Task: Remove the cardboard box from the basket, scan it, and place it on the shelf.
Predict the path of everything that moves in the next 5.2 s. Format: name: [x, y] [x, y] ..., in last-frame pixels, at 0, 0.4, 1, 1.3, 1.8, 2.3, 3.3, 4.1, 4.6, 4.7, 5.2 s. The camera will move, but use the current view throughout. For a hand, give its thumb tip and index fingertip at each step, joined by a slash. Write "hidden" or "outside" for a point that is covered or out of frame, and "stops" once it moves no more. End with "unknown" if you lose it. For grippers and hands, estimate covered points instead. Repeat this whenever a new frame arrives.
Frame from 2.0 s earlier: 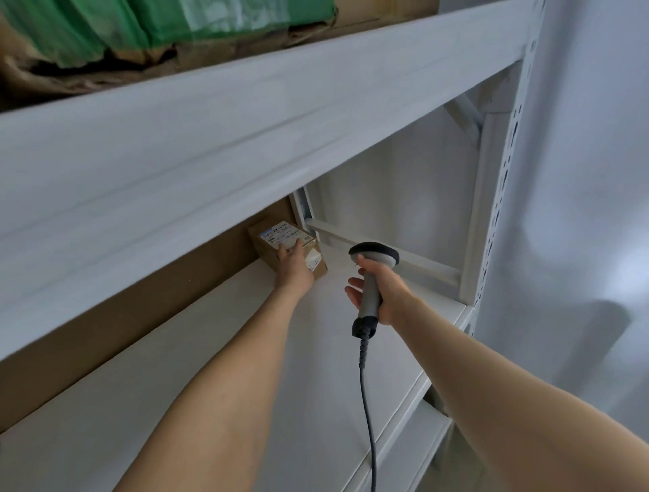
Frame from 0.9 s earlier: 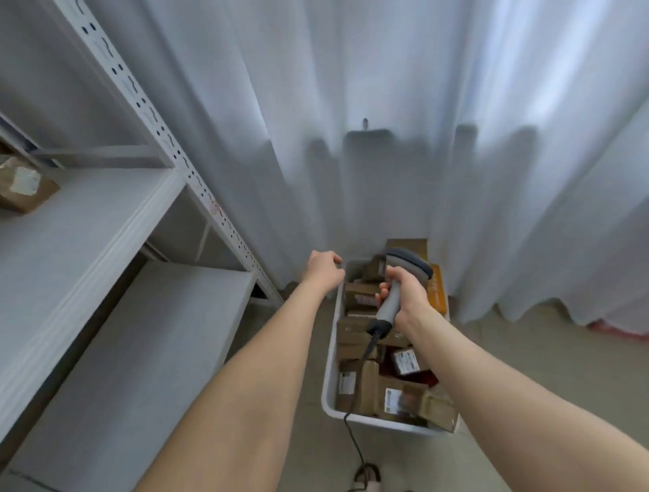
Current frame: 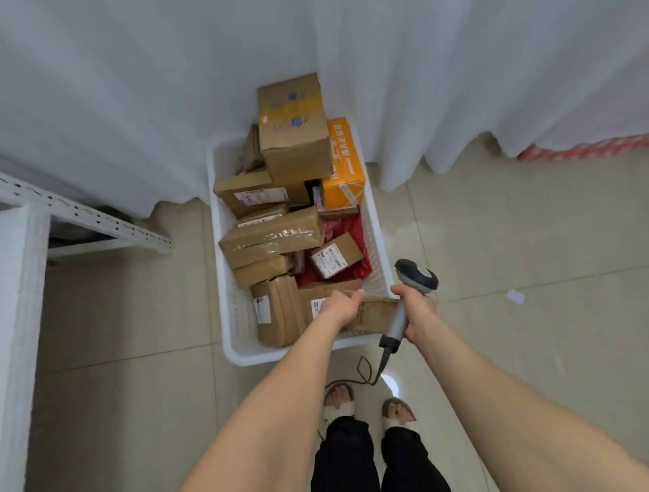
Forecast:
corded barcode scanner: [405, 301] [388, 301] [389, 308] [388, 295] [283, 141] hidden hidden hidden hidden hidden hidden
cardboard box with white and blue label: [371, 314] [364, 310] [358, 321] [319, 283] hidden hidden hidden hidden hidden hidden hidden
left hand: [361, 289]/[336, 296] [354, 301]/[355, 309] [341, 304]/[335, 303] [317, 303]/[318, 299] outside unknown
right hand: [387, 291]/[393, 293] [369, 291]/[372, 294] [373, 303]/[377, 302] [363, 298]/[365, 289] [122, 169]/[220, 112] unknown

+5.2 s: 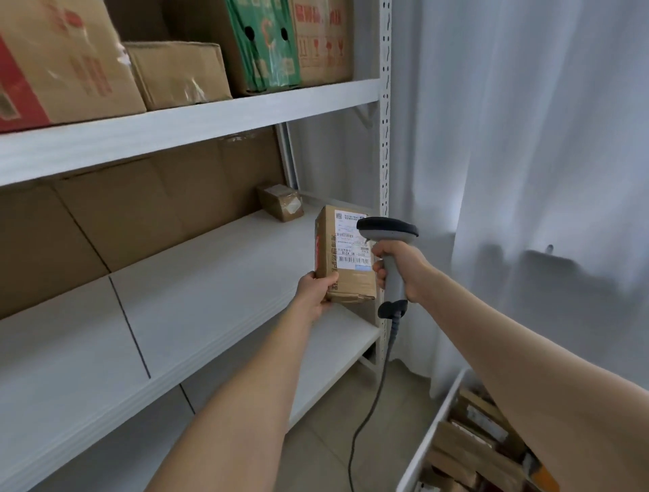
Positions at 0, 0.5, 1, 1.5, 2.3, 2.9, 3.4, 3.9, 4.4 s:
corded barcode scanner: [391, 259] [315, 222] [309, 217] [313, 214] [320, 214] [388, 275] [581, 410] [601, 448] [576, 436]
cardboard box with white and blue label: [346, 254] [264, 221] [261, 213] [263, 208] [262, 204] [262, 212] stops
left hand: [338, 277]/[332, 274] [258, 222]/[259, 237] [262, 213]/[255, 224] [263, 207]/[259, 219] [270, 212]/[264, 214] [355, 258]/[357, 258] [504, 370]/[501, 369] [544, 403]/[523, 397] [537, 405]/[513, 404]
right hand: [373, 255]/[373, 257] [301, 213]/[303, 217] [298, 208]/[300, 213] [304, 207]/[305, 212] [310, 205]/[311, 211] [378, 262]/[378, 266] [566, 390]/[563, 397] [588, 428]/[589, 437] [563, 421]/[565, 424]

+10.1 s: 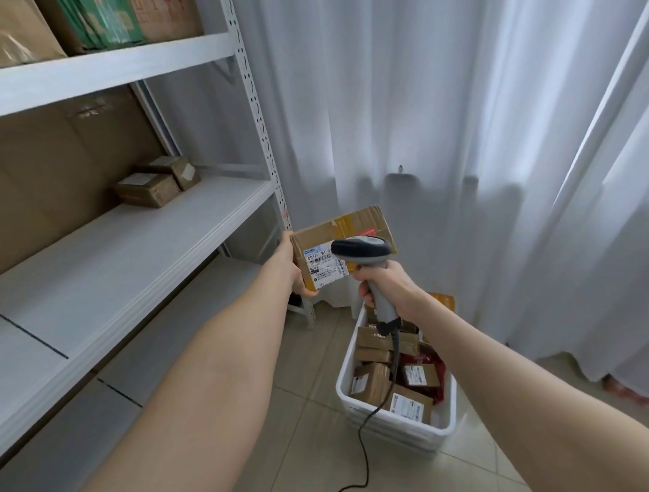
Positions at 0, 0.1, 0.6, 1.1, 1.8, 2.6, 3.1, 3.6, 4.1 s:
corded barcode scanner: [372, 276] [365, 277] [345, 271] [300, 255] [249, 231] [256, 223] [282, 188] [224, 190] [156, 192]
cardboard box with yellow tape: [342, 246] [336, 242] [320, 233] [287, 220] [247, 207] [254, 199] [232, 208] [170, 217] [140, 227]
left hand: [298, 232]/[316, 257] [290, 232]/[311, 256] [265, 230]/[289, 252] [221, 219]/[247, 238] [175, 199]/[203, 222] [192, 182]/[211, 210] [181, 175]/[192, 203] [101, 176]/[114, 199] [114, 194]/[101, 195]
right hand: [356, 279]/[357, 281] [350, 282]/[352, 283] [332, 276]/[334, 281] [288, 262]/[288, 267] [238, 239]/[240, 244] [250, 233]/[251, 238] [267, 185]/[271, 188] [205, 189]/[211, 190] [132, 185]/[149, 192]

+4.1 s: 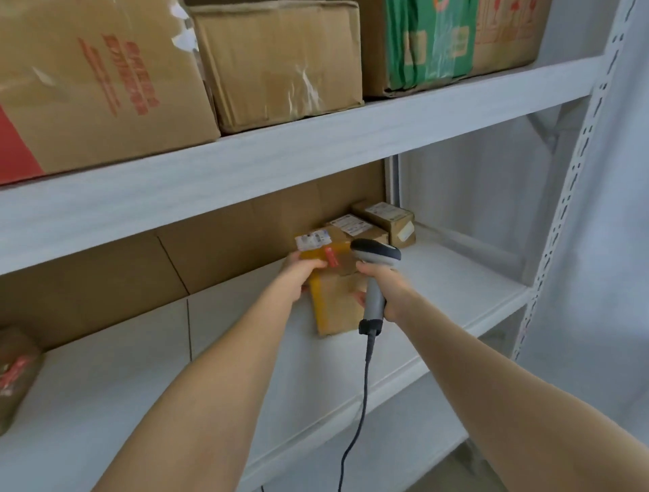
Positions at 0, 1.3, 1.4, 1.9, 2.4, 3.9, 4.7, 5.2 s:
corded barcode scanner: [375, 279] [453, 282] [486, 299] outside outside outside outside outside
cardboard box with yellow tape: [333, 279] [319, 241] stops
left hand: [327, 262]/[313, 254] [382, 238]/[369, 218] [410, 250]/[398, 231] outside outside outside outside outside
right hand: [352, 265]/[366, 272] [435, 263]/[440, 271] [467, 277]/[471, 286] outside outside outside outside outside

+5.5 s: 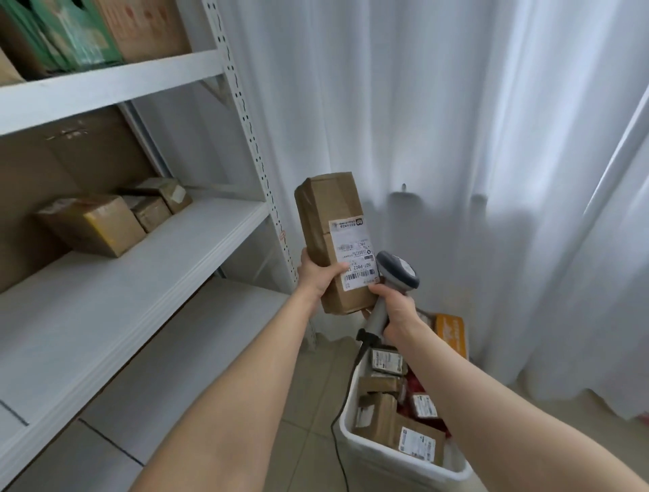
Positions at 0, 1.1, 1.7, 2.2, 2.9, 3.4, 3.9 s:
corded barcode scanner: [388, 292] [391, 305] [395, 307] [396, 317] [394, 322] [363, 332] [230, 296]
long cardboard box with white label: [337, 242] [337, 261] [331, 261] [321, 256] [294, 257] [267, 268] [156, 274]
left hand: [348, 264]/[322, 249] [342, 305]/[318, 283] [338, 305]/[313, 286] [332, 297]/[312, 282] [307, 301]/[291, 287] [280, 313]/[260, 298] [129, 307]/[134, 308]
right hand: [365, 290]/[374, 284] [368, 306]/[368, 303] [373, 305]/[373, 307] [374, 320]/[373, 321] [368, 326]/[367, 322] [337, 335]/[336, 332] [204, 296]/[209, 297]

